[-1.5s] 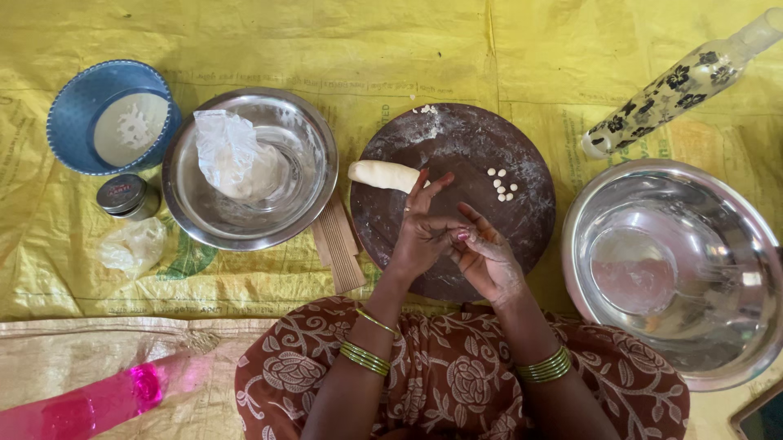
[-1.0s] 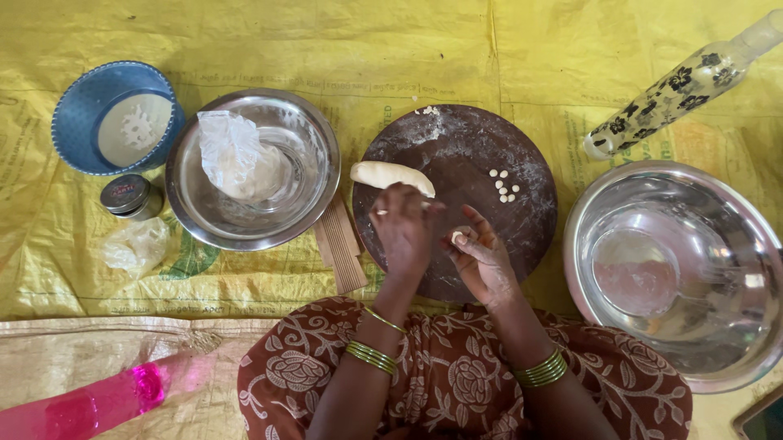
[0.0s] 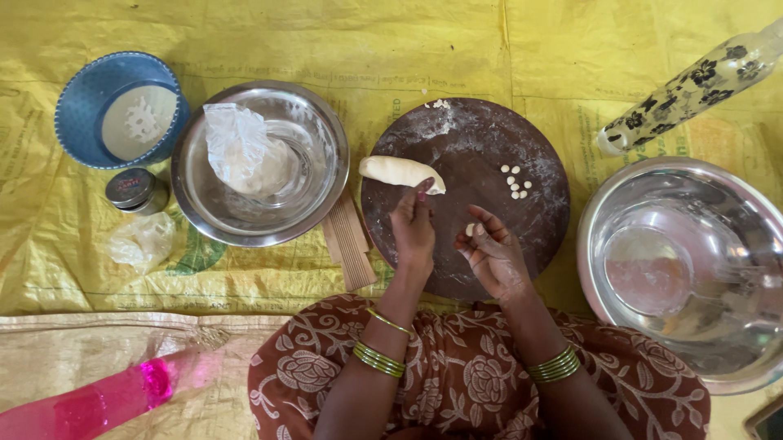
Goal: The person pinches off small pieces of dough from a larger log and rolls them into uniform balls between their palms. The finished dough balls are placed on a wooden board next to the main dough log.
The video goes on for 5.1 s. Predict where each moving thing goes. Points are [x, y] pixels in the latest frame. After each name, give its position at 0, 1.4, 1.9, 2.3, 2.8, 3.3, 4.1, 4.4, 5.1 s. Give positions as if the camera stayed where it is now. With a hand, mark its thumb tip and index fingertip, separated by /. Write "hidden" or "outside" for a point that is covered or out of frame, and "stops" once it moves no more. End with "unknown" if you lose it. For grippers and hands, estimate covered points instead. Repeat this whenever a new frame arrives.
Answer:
small dough ball: [471, 229] [509, 179] stops
left hand: [424, 196]/[433, 182] [436, 200]/[439, 199] [449, 223]/[449, 226] [402, 192]/[410, 188] [400, 191]/[413, 193] [411, 196]/[424, 196] [363, 189]/[403, 171] [372, 192]/[410, 176] [361, 198]/[429, 164]
right hand: [480, 227]/[471, 211] [516, 195]/[516, 190] [458, 235]/[460, 225] [449, 190]/[447, 181] [424, 195]/[428, 195] [443, 233]/[433, 220] [448, 235]/[449, 226] [433, 238]/[431, 233] [439, 233]/[423, 231]

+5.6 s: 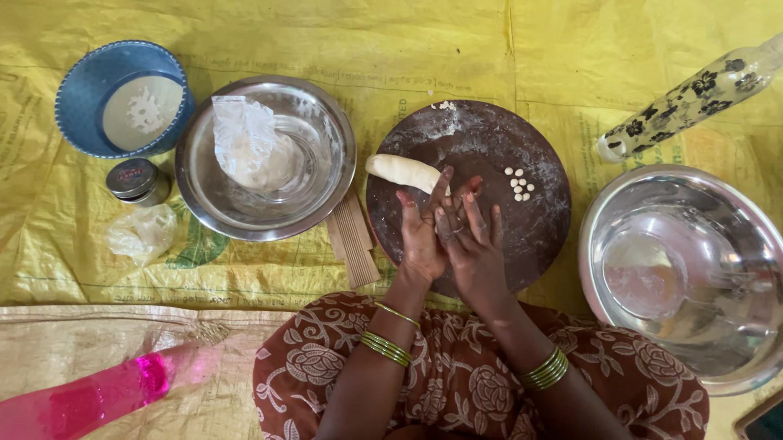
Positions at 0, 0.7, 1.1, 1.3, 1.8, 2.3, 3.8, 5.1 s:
small dough ball: hidden hidden [434, 226] [435, 226] [439, 226] hidden [432, 235] [525, 187]
left hand: [387, 193]/[450, 169] [374, 193]/[427, 160] [376, 192]/[427, 161] [400, 190]/[442, 174] [402, 187]/[444, 173] [400, 187]/[446, 171] [374, 193]/[426, 163] [380, 196]/[422, 175]
right hand: [449, 238]/[437, 216] [455, 259]/[436, 232] [454, 248]/[440, 226] [451, 245]/[432, 224] [456, 245]/[441, 215] [444, 247]/[430, 230] [445, 255]/[433, 231] [534, 181]/[542, 180]

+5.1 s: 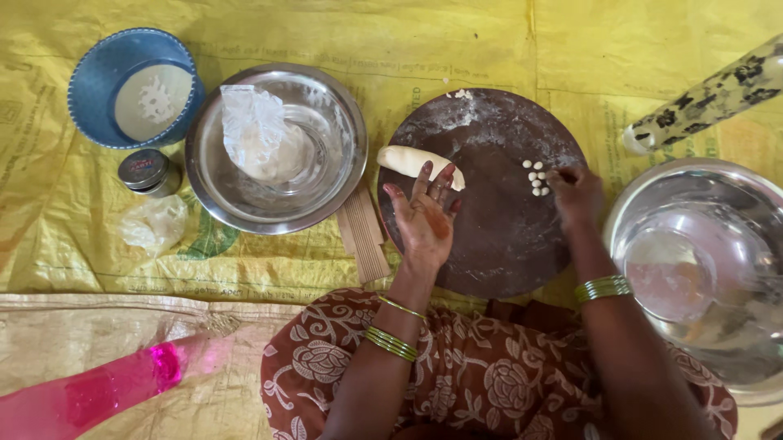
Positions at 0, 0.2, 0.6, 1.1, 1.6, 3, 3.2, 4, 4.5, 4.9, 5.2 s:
left hand: [385, 187]/[430, 165] [385, 186]/[429, 166] [381, 184]/[423, 163] [392, 184]/[424, 174] [432, 183]/[448, 178] [439, 176]/[472, 175] [438, 173]/[477, 165] [422, 176]/[461, 163] stops
right hand: [548, 170]/[557, 168] [552, 169]/[563, 169] [529, 179]/[529, 174] [456, 186]/[468, 178] [462, 191]/[466, 188] [512, 196]/[506, 223] [499, 198]/[487, 220] [494, 212]/[493, 208] [498, 207]/[490, 203] [490, 212]/[489, 216] [489, 214]/[488, 208]

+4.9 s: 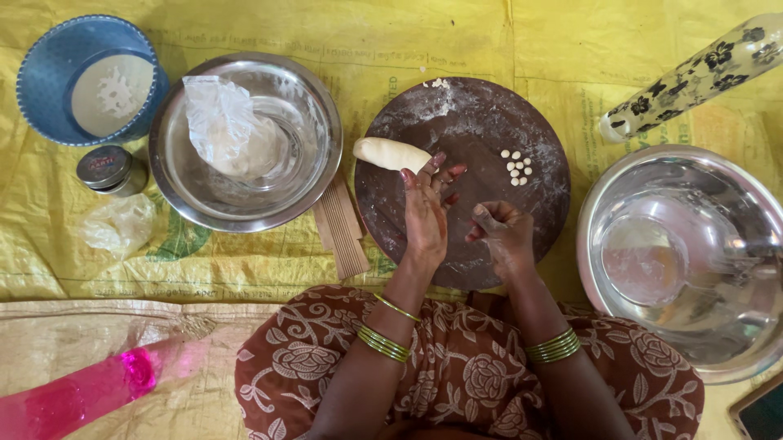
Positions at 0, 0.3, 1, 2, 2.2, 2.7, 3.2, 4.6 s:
small dough ball: [480, 210] [477, 212] [483, 213] [474, 211] [474, 212] [477, 213] [491, 204] [494, 202]
left hand: [400, 172]/[443, 156] [401, 172]/[443, 156] [403, 173]/[443, 157] [401, 173]/[441, 157] [402, 173]/[443, 157] [403, 173]/[442, 157] [402, 174]/[441, 158] [486, 202]/[490, 195]
right hand: [476, 207]/[475, 211] [475, 210]/[473, 203] [481, 210]/[485, 198] [470, 214]/[474, 199] [472, 208]/[474, 204] [482, 202]/[468, 209] [494, 201]/[487, 196] [510, 192]/[497, 189]

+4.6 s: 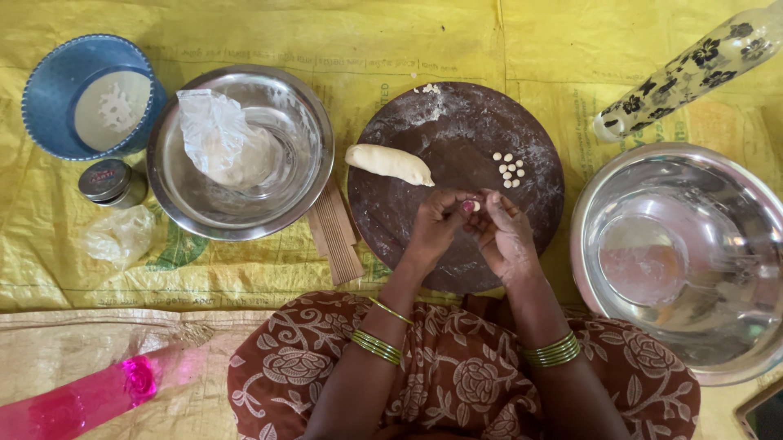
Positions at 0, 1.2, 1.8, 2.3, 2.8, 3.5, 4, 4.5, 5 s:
small dough ball: [476, 205] [473, 205] [456, 204] [486, 199] [515, 194] stops
left hand: [472, 205]/[476, 199] [434, 192]/[433, 190] [442, 196]/[452, 186] [446, 190]/[451, 195] [454, 201]/[456, 196] [433, 207]/[438, 200] [426, 215]/[421, 202] [411, 185]/[417, 179] [400, 187]/[415, 177]
right hand: [495, 195]/[482, 192] [482, 204]/[477, 198] [472, 206]/[465, 204] [486, 201]/[485, 210] [543, 192]/[544, 182] [510, 195]/[507, 182] [442, 212]/[434, 198] [428, 187]/[423, 177] [440, 222]/[437, 213]

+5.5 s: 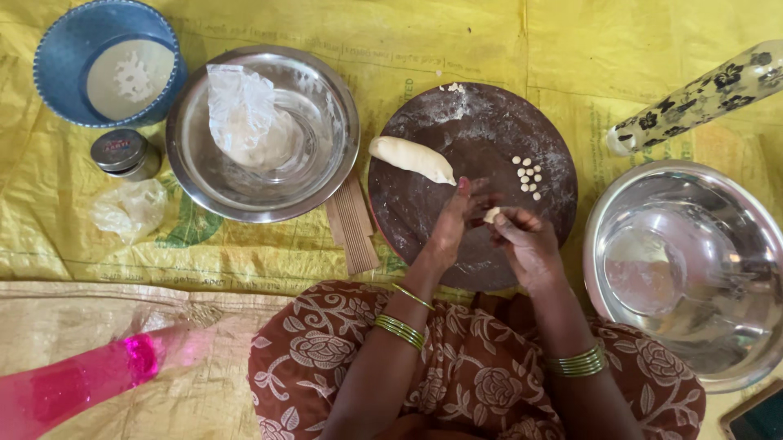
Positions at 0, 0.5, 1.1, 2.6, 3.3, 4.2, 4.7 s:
small dough piece: [492, 215] [472, 230] [485, 218] hidden hidden [450, 220] hidden
left hand: [459, 178]/[489, 181] [438, 188]/[494, 189] [449, 195]/[497, 195] [399, 171]/[448, 157] [399, 177]/[453, 158] [391, 177]/[437, 157] [389, 176]/[439, 152]
right hand: [497, 219]/[492, 216] [472, 229]/[493, 206] [484, 212]/[504, 195] [450, 248]/[436, 213] [464, 229]/[456, 201] [471, 233]/[450, 215] [464, 230]/[450, 226]

